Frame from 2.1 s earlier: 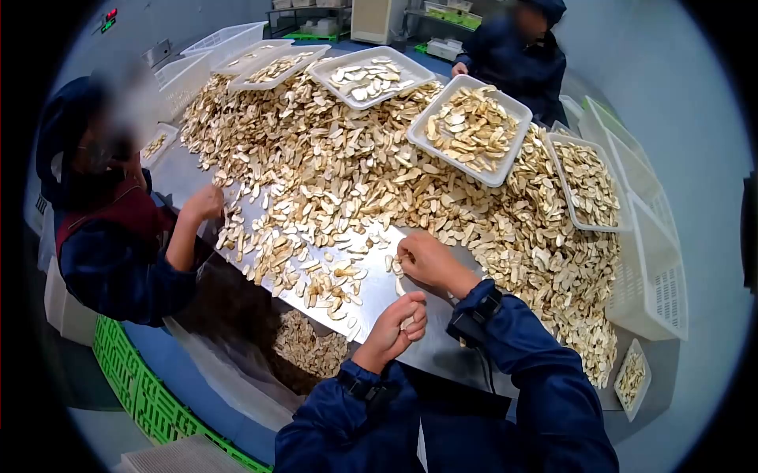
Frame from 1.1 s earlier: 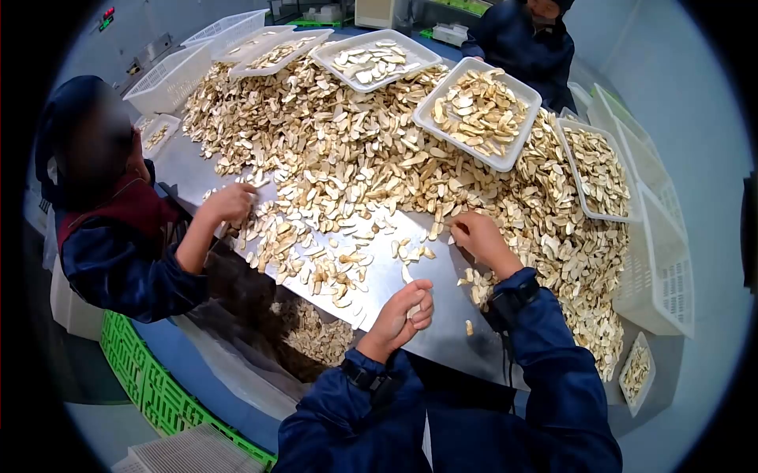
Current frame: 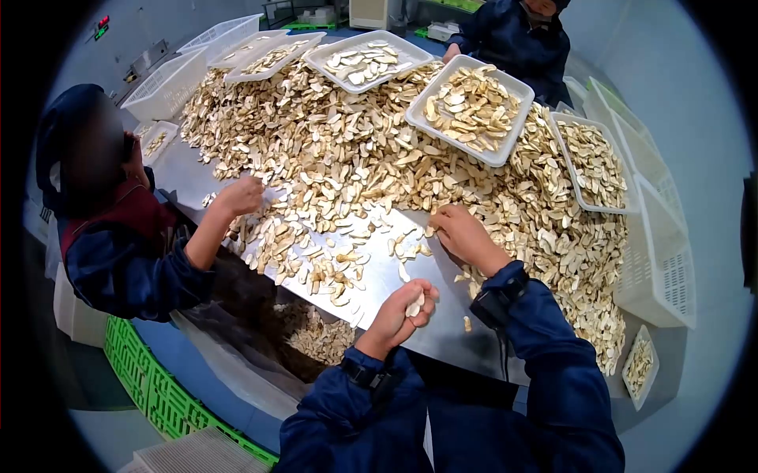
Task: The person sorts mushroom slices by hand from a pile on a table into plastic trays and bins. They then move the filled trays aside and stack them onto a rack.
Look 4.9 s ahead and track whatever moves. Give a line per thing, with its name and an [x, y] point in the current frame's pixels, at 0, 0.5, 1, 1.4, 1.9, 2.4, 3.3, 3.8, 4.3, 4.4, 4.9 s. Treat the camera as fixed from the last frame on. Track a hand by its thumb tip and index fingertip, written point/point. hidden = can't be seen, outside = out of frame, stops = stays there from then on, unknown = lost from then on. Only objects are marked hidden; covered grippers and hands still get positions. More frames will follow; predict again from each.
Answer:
handful of mushroom slices: [415, 305] [412, 310] [414, 309] [413, 310] [413, 310] [427, 332] [425, 328] [468, 304] [503, 283] [500, 281] [495, 288]
left hand: [416, 284]/[429, 287] [417, 287]/[427, 289] [418, 289]/[428, 287] [417, 289]/[427, 286] [418, 289]/[429, 289] [440, 318]/[454, 322] [437, 311]/[450, 311] [446, 300]/[448, 293] [448, 281]/[448, 262] [454, 260]/[457, 246] [399, 287]/[392, 268]
right hand: [437, 231]/[434, 225] [440, 241]/[435, 236] [465, 232]/[462, 222] [458, 224]/[461, 219] [454, 239]/[453, 241] [447, 247]/[443, 240] [394, 255]/[387, 241] [451, 295]/[428, 293] [505, 265]/[497, 265] [508, 263]/[501, 264] [500, 269]/[493, 271]

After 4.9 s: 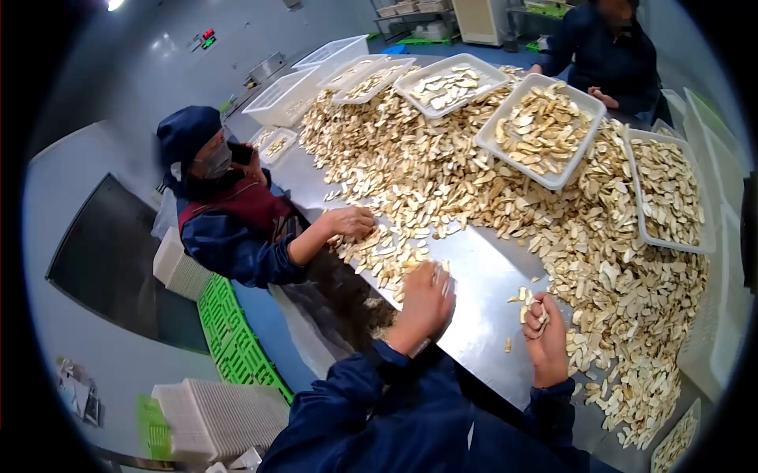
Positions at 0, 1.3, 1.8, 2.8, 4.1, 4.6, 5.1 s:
handful of mushroom slices: [538, 315] [606, 327] [617, 326] [615, 327] [599, 320] [553, 318] [534, 323]
left hand: [450, 294]/[448, 276] [547, 305]/[560, 280] [581, 286]/[592, 282] [542, 302]/[549, 281] [506, 290]/[507, 282] [502, 305]/[502, 295] [515, 329]/[514, 308]
right hand: [547, 297]/[539, 297] [625, 320]/[628, 302] [632, 319]/[626, 306] [632, 316]/[624, 305] [616, 304]/[605, 300] [542, 314]/[545, 306] [528, 326]/[536, 321]

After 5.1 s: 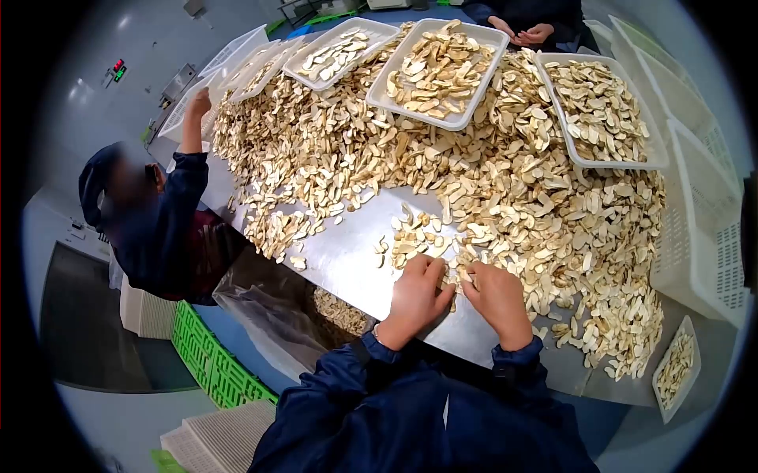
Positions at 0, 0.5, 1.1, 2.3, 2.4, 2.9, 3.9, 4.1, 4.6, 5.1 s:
handful of mushroom slices: [471, 277] [479, 276] [480, 274] [510, 257] [508, 259] [502, 263] [570, 278] [634, 329] hidden hidden
left hand: [452, 286]/[444, 265] [452, 284]/[446, 266] [436, 272]/[435, 264] [478, 296]/[470, 292] [476, 294]/[469, 291] [464, 269]/[463, 274] [446, 231]/[445, 215] [394, 263]/[395, 246] [391, 294]/[395, 285] [398, 298]/[403, 287]
right hand: [466, 280]/[474, 274] [467, 275]/[471, 273] [468, 271]/[471, 263] [496, 247]/[498, 236] [493, 248]/[496, 239] [487, 254]/[490, 249] [586, 260]/[578, 255] [652, 319]/[650, 306] [610, 353]/[619, 347] [571, 361]/[582, 350]

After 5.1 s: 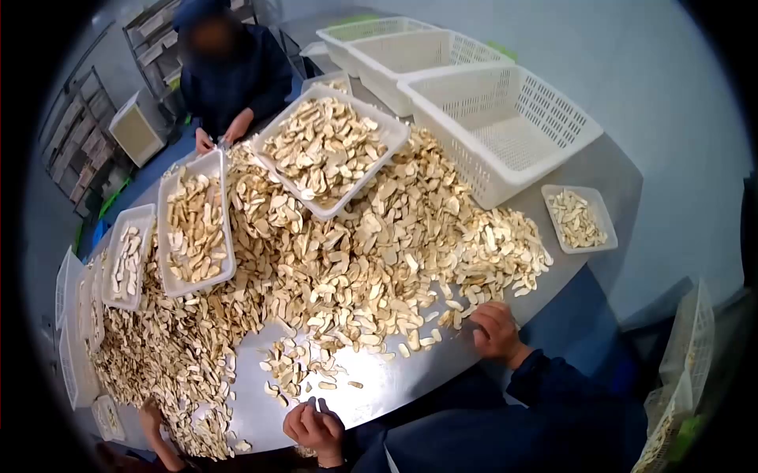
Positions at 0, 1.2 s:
left hand: [316, 414]/[309, 406] [337, 412]/[318, 394]
right hand: [476, 328]/[474, 316] [496, 332]/[499, 324]

